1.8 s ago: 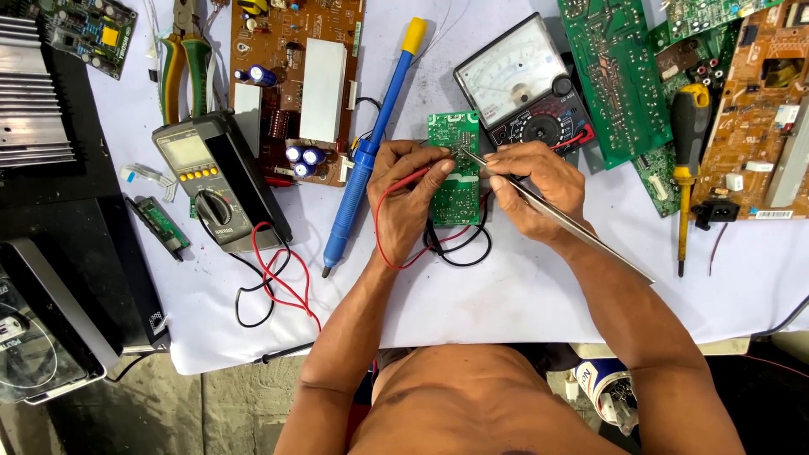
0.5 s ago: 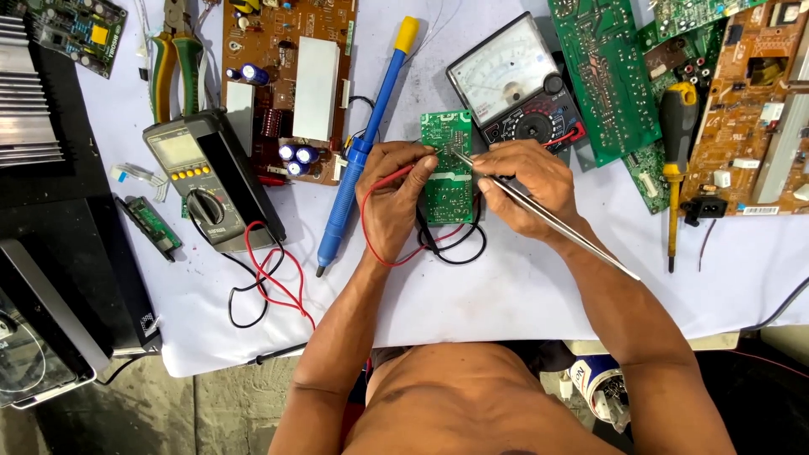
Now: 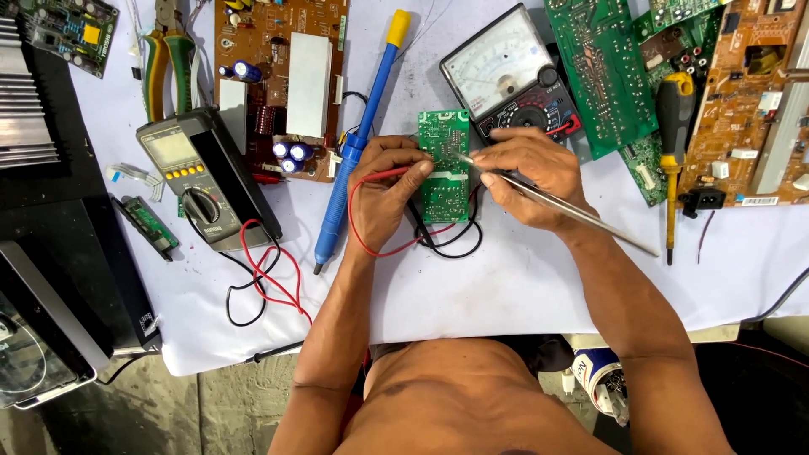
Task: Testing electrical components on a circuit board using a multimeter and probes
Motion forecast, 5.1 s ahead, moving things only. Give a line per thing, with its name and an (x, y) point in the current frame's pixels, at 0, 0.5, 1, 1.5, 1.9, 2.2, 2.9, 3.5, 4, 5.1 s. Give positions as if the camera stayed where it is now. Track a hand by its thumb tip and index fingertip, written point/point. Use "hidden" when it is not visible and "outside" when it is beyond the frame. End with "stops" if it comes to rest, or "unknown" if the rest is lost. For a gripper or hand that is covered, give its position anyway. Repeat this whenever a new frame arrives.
small green circuit board: (444, 167) (447, 169) (446, 161) (432, 151) stops
long metal tweezers: (559, 206) (551, 253) (569, 240) (554, 227) (556, 226) (549, 232) (520, 213) (515, 198) stops
red multimeter probe: (389, 173) (406, 200) (406, 192) (394, 184) (393, 182) (392, 181) (385, 171) stops
left hand: (430, 162)/(428, 154) (447, 200)/(440, 188) (448, 187)/(443, 179) (436, 176)/(432, 164) (437, 174)/(432, 165) (437, 172)/(432, 161) (421, 153)/(415, 143) (421, 149)/(415, 137) stops
right hand: (482, 175)/(477, 165) (494, 217)/(493, 209) (507, 208)/(499, 201) (489, 190)/(483, 180) (492, 194)/(483, 184) (480, 202)/(469, 191) (473, 167)/(463, 155) (457, 159)/(450, 148) (467, 161)/(456, 149) (459, 165)/(449, 155)

